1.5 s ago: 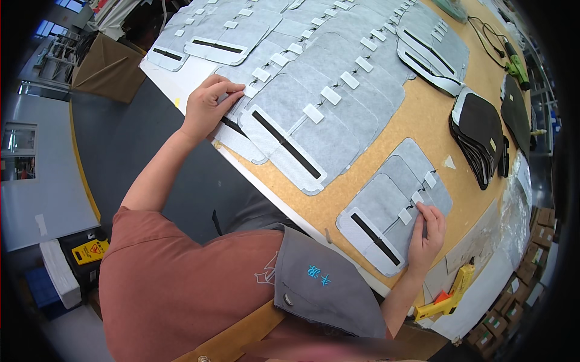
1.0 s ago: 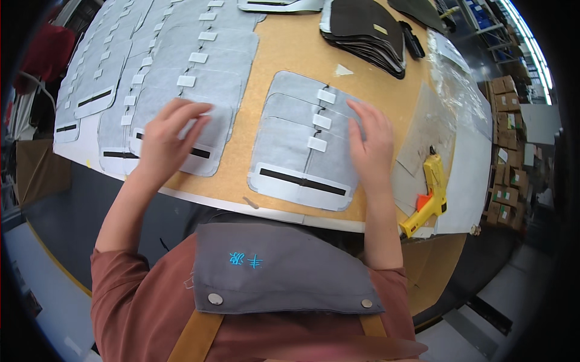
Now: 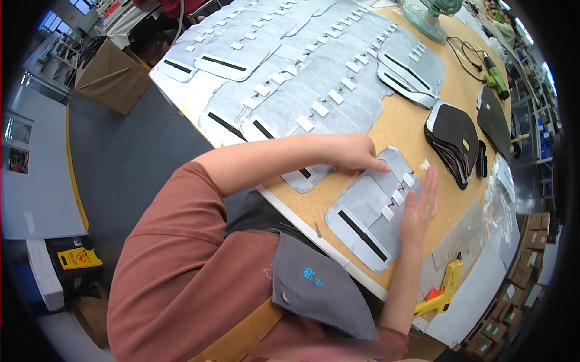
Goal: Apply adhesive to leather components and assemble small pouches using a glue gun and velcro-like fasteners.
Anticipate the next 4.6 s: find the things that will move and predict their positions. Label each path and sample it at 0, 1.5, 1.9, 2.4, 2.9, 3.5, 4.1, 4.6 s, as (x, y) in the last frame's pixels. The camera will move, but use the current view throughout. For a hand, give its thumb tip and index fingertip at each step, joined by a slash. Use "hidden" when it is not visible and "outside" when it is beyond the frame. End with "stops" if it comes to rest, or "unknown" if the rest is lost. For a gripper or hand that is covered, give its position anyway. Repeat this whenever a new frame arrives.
stack of grey panels with white tabs: (374, 208) (210, 82) (223, 78) stops
grey-backed leather zipper panel: (455, 130) (455, 130) (455, 130) (455, 130) (455, 130) (455, 130) (452, 124) (487, 120)
left hand: (386, 173)/(362, 169) (226, 48)/(235, 42) (234, 49)/(244, 47) (233, 49)/(239, 47) (247, 41)/(253, 38) (297, 72)/(311, 70) (314, 178)/(322, 179) (327, 153)/(334, 151)
right hand: (405, 189)/(425, 167) (419, 230)/(424, 222) (418, 233)/(424, 225) (420, 235)/(424, 228) (419, 236)/(424, 229) (439, 212)/(447, 205) (451, 141)/(460, 134) (489, 135)/(490, 133)

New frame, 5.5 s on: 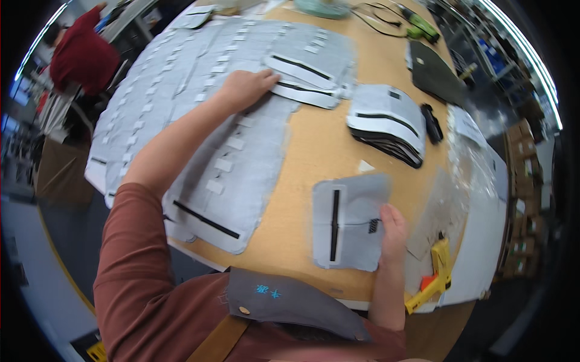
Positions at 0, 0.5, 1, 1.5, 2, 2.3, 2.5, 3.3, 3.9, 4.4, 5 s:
grey-backed leather zipper panel: (351, 222) (358, 224) (361, 230) (360, 230) (358, 229) (358, 231) stops
left hand: (264, 85)/(279, 77) (184, 68)/(189, 62) (175, 67)/(182, 64) (176, 67)/(177, 67) (174, 66)/(177, 63) (177, 59)/(187, 51) (178, 59)/(185, 54) (179, 58)/(179, 56) (181, 58)/(180, 56) (173, 57)/(173, 55) (178, 55)/(173, 60)
right hand: (385, 207)/(375, 204) (387, 206)/(378, 205) (392, 215)/(384, 211) (390, 217)/(381, 213) (387, 216)/(378, 214) (386, 219)/(378, 215) (386, 221)/(378, 217) (386, 220)/(377, 218) (385, 223)/(377, 217) (384, 221)/(376, 218) (380, 225)/(375, 217)

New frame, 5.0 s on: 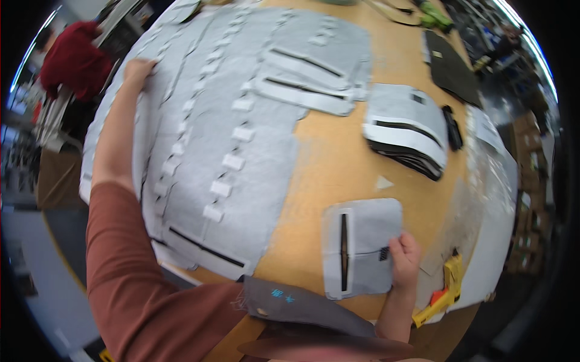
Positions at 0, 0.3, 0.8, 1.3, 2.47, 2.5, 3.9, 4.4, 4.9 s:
grey-backed leather zipper panel: (362, 247) (357, 272) (344, 273) (346, 264) (330, 298) (331, 305) (340, 283) (346, 293) (346, 293)
grey-backed leather zipper panel: hidden hidden hidden hidden (405, 125) (405, 125) (405, 125) (405, 125) (396, 111)
left hand: (151, 61)/(147, 67) (163, 77)/(165, 82) (272, 225)/(277, 221) (304, 219)/(292, 217) (297, 262)/(287, 263) (296, 262)/(287, 264) (291, 238)/(292, 204) (281, 222)/(278, 205) (279, 224)/(281, 218)
right hand: (389, 238)/(383, 229) (372, 250)/(364, 243) (369, 236)/(366, 234) (386, 187)/(389, 172) (354, 278)/(369, 261) (360, 272)/(374, 256) (364, 236)/(384, 218) (398, 146)/(419, 120) (390, 139)/(398, 120)

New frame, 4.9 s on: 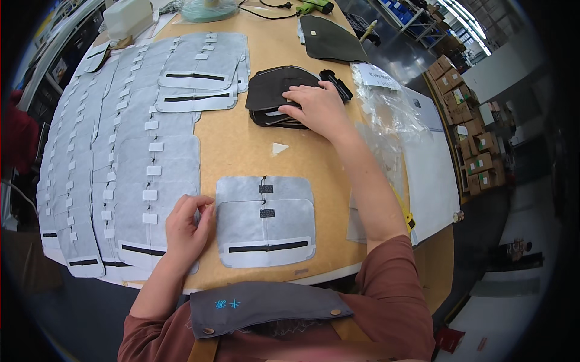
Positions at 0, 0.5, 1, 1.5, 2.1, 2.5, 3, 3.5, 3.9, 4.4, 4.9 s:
grey-backed leather zipper panel: (279, 88) (281, 81) (296, 39) (278, 243) (268, 252) (265, 251) (264, 246) stops
yellow hot glue gun: (408, 215) (408, 215) (408, 215) (408, 215) (408, 215) (408, 215) (406, 224) (414, 229) (480, 263) (486, 319) (501, 311)
left hand: (209, 208)/(208, 203) (210, 208)/(211, 205) (209, 209)/(209, 205) (195, 223)/(224, 228) (224, 248)/(213, 218) (219, 249)/(214, 218) (222, 246)/(222, 231) (241, 262)/(243, 256) (270, 260)/(278, 250) (346, 225)/(357, 207) (369, 239)/(374, 217)
right hand: (282, 112)/(287, 96) (287, 95)/(289, 95) (318, 49)/(320, 45) (284, 218)/(291, 218) (303, 231)/(309, 230) (297, 222)/(305, 218) (381, 230)/(392, 235) (390, 229)/(387, 227) (457, 269)/(457, 256) (473, 324)/(488, 310) (488, 316)/(504, 299)

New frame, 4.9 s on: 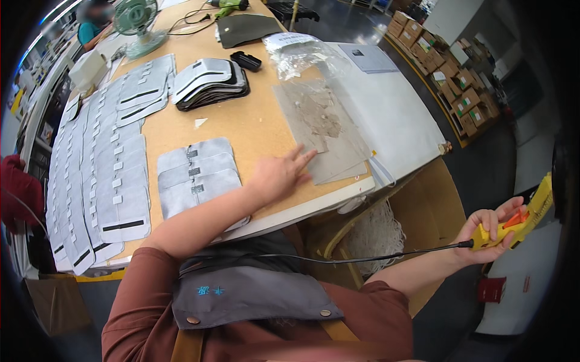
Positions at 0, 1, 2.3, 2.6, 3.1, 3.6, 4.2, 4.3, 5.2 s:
yellow hot glue gun: (524, 220) (223, 196) (225, 194) (226, 193) (230, 191) (230, 191) (238, 190) stops
left hand: (312, 180)/(313, 157) (184, 230)/(184, 217) (187, 234)/(184, 218) (191, 239)/(187, 222) (193, 241)/(188, 225) stops
right hand: (509, 234)/(523, 203) (262, 229)/(258, 202) (254, 229)/(258, 204) (255, 229)/(259, 204) (257, 227)/(263, 202) (257, 224)/(263, 202) (263, 219)/(271, 210) (265, 223)/(270, 205) (265, 225)/(271, 207)

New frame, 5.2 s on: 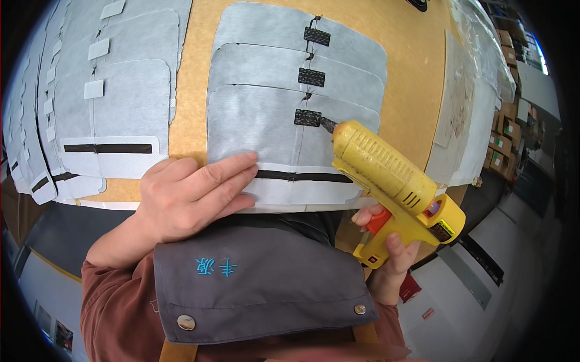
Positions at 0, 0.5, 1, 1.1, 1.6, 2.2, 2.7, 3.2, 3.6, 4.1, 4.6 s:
right hand: (390, 236)/(385, 192) (393, 236)/(375, 201) (380, 237)/(380, 185) (380, 239)/(380, 187) (384, 240)/(385, 194) (394, 232)/(381, 193) (388, 241)/(386, 193) (382, 236)/(383, 185) (382, 235)/(384, 185) (382, 237)/(382, 185) (383, 234)/(386, 182)

